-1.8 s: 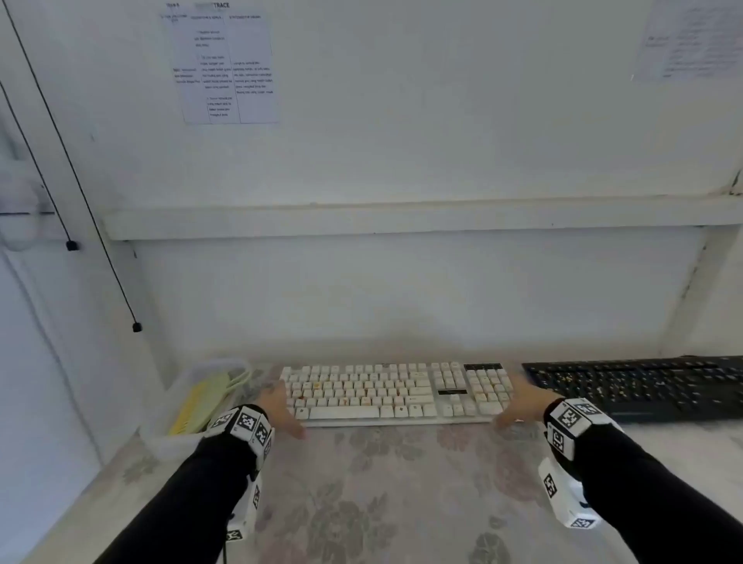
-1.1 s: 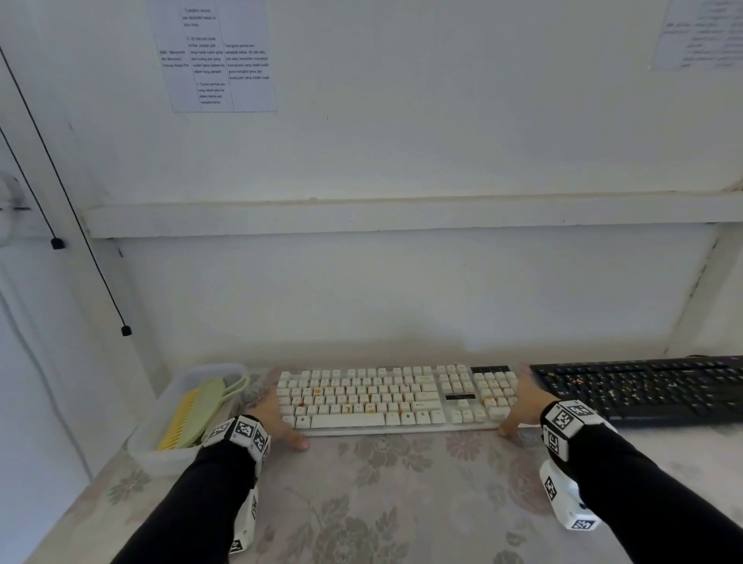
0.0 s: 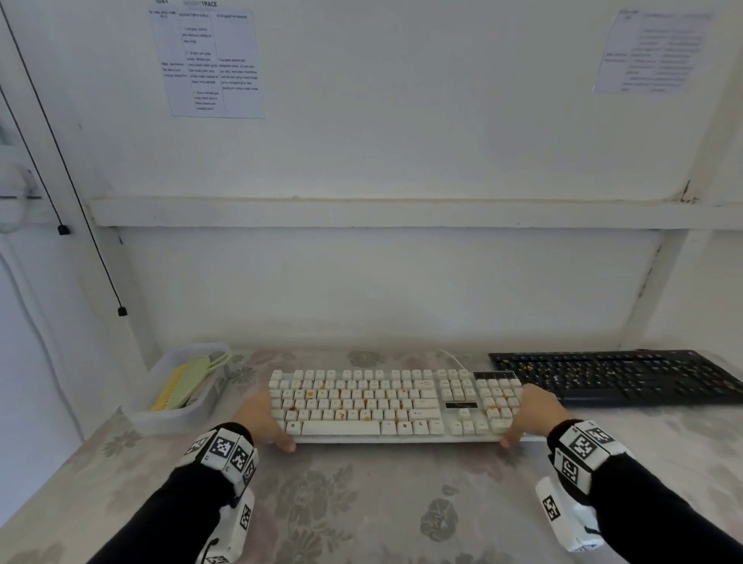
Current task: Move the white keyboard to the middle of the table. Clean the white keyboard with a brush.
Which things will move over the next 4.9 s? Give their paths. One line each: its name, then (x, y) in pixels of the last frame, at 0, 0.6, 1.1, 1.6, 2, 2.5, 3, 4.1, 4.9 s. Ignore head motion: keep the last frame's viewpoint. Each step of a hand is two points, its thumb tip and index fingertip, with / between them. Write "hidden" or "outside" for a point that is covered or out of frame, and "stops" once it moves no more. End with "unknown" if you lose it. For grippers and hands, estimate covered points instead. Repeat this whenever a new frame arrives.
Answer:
white keyboard: (397, 405) (437, 452) (469, 456) (489, 465) (490, 464) (489, 464) (512, 468) stops
clear plastic container: (179, 390) (179, 390) (179, 390) (179, 390) (179, 390) (179, 390) (179, 390) (180, 391) (253, 423)
green brush with yellow bristles: (186, 381) (186, 381) (186, 381) (186, 381) (186, 381) (186, 381) (186, 381) (186, 381) (253, 414)
left hand: (293, 453)/(282, 395) (330, 509)/(306, 440) (360, 513)/(336, 447) (384, 522)/(348, 449) (386, 522)/(350, 449) (372, 537)/(354, 453) (271, 441)/(264, 424) (158, 424)/(151, 390) (234, 472)/(232, 427)
right hand: (502, 446)/(516, 402) (586, 524)/(589, 466) (629, 528)/(633, 469) (661, 540)/(663, 481) (667, 546)/(670, 480) (665, 539)/(662, 485) (442, 393)/(451, 383) (167, 415)/(184, 402) (252, 457)/(256, 456)

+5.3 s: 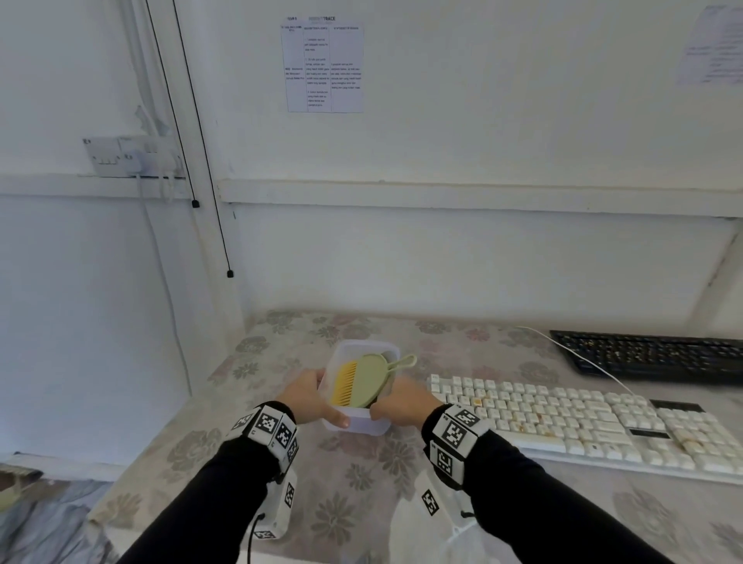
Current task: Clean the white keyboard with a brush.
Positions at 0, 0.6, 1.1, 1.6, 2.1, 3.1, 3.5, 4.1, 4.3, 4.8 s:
white keyboard: (580, 424) (580, 424) (580, 424) (580, 424) (580, 424) (545, 426) (550, 423) (551, 423) (558, 423) (566, 422)
clear plastic container: (361, 388) (358, 382) (358, 381) (357, 382) (356, 377) stops
green brush with yellow bristles: (365, 379) (362, 373) (363, 364) (353, 362) (416, 316) (506, 363) (542, 364) (535, 344) (533, 329) (529, 335)
left hand: (347, 423)/(344, 391) (347, 416)/(328, 369) (343, 354)/(321, 356) (327, 364)/(339, 359) (327, 360)/(327, 350) (426, 374)/(417, 373) (431, 367)/(420, 375) (429, 361)/(443, 369) (430, 354)/(446, 363) (438, 358)/(453, 362)
right hand: (373, 415)/(376, 408) (375, 384)/(374, 398) (373, 368)/(397, 348) (360, 356)/(376, 336) (443, 307)/(440, 290) (526, 355)/(507, 342) (564, 357)/(551, 342) (554, 338)/(542, 321) (554, 326)/(550, 310) (545, 333)/(547, 317)

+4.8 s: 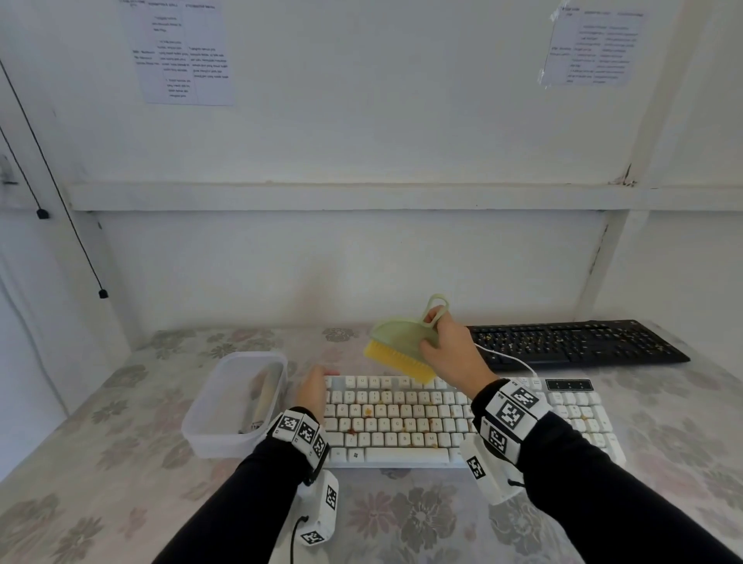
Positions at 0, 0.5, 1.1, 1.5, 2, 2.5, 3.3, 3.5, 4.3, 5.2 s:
green brush with yellow bristles: (404, 345) (382, 344) (394, 364) (392, 358) (416, 359) (433, 364) (451, 364) (458, 351) (364, 364) (473, 363)
right hand: (422, 341)/(423, 324) (394, 335)/(387, 324) (408, 354)/(402, 345) (405, 349)/(398, 337) (427, 351)/(419, 340) (451, 357)/(439, 346) (468, 356)/(458, 348) (469, 342)/(461, 334) (383, 353)/(366, 345) (489, 353)/(482, 351)

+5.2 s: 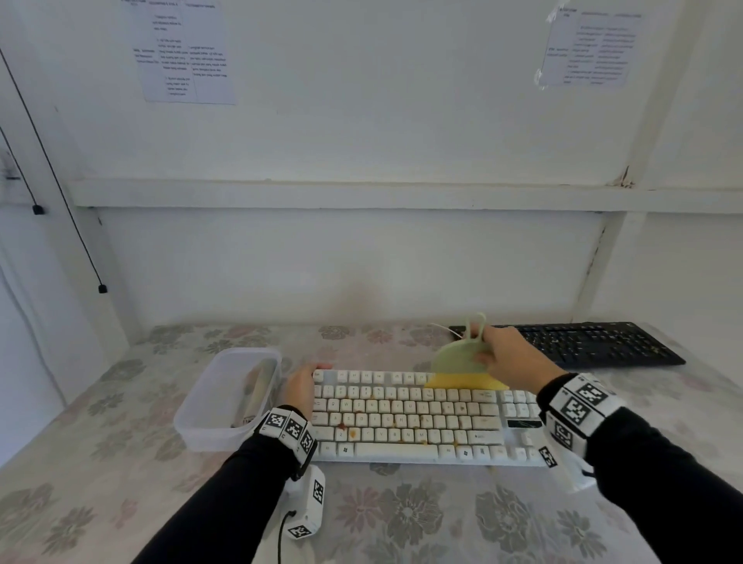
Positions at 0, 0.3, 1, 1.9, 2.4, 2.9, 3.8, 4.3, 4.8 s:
green brush with yellow bristles: (463, 362) (410, 344) (461, 364) (394, 356) (510, 365) (500, 354) (542, 355) (528, 367) (487, 342)
right hand: (480, 352)/(472, 350) (427, 338)/(416, 327) (484, 366)/(464, 351) (421, 352)/(411, 342) (536, 367)/(517, 351) (524, 355)/(511, 344) (579, 356)/(563, 345) (564, 369)/(543, 358) (513, 347)/(493, 325)

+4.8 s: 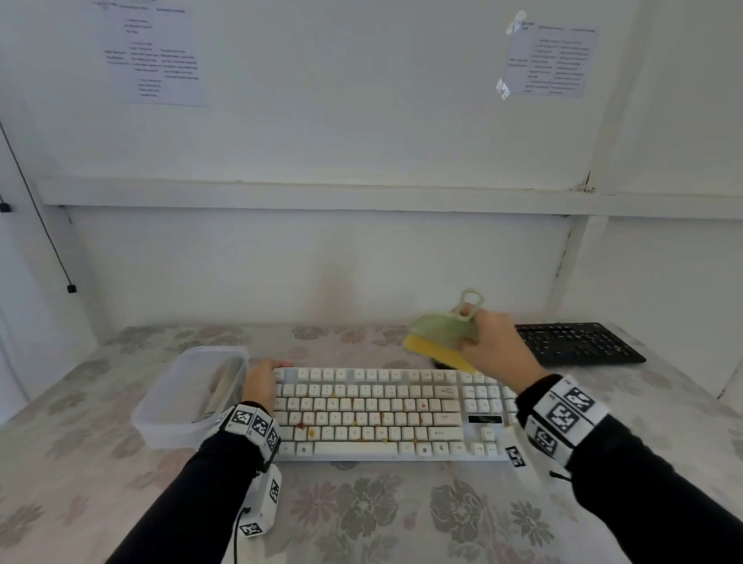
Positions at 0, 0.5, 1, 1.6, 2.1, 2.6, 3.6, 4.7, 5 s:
green brush with yellow bristles: (443, 336) (307, 372) (324, 356) (376, 366) (293, 374) (355, 367) (424, 360) (470, 367) (455, 372)
right hand: (468, 341)/(450, 320) (333, 371)/(314, 355) (347, 352)/(331, 340) (402, 367)/(386, 356) (315, 370)/(302, 358) (377, 368)/(357, 349) (444, 359)/(428, 345) (494, 372)/(470, 356) (478, 374)/(458, 357)

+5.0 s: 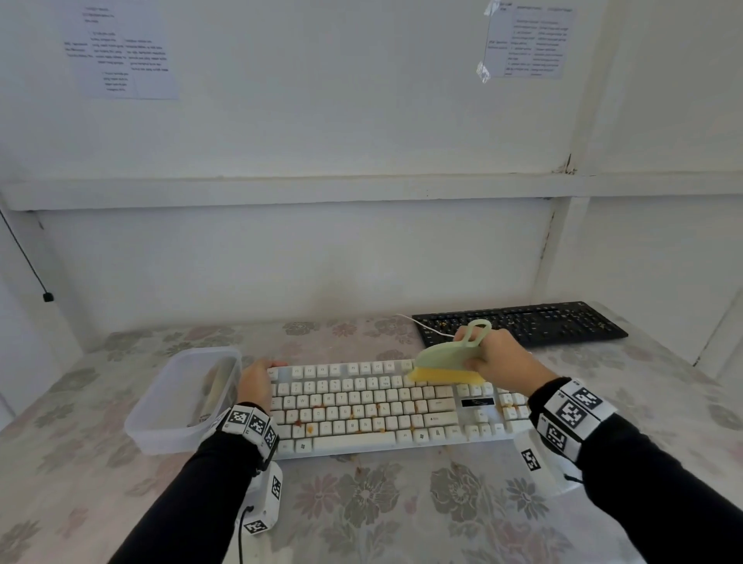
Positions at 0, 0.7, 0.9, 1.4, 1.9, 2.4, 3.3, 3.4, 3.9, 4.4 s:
green brush with yellow bristles: (448, 359) (517, 346) (470, 357) (519, 362) (474, 374) (519, 355) (484, 363) (498, 364) (532, 336) (519, 398)
right hand: (470, 360)/(450, 345) (548, 345)/(533, 338) (493, 358)/(480, 347) (547, 358)/(535, 352) (495, 375)/(484, 367) (552, 355)/(536, 354) (515, 363)/(494, 354) (525, 363)/(504, 352) (537, 346)/(545, 309) (525, 394)/(513, 360)

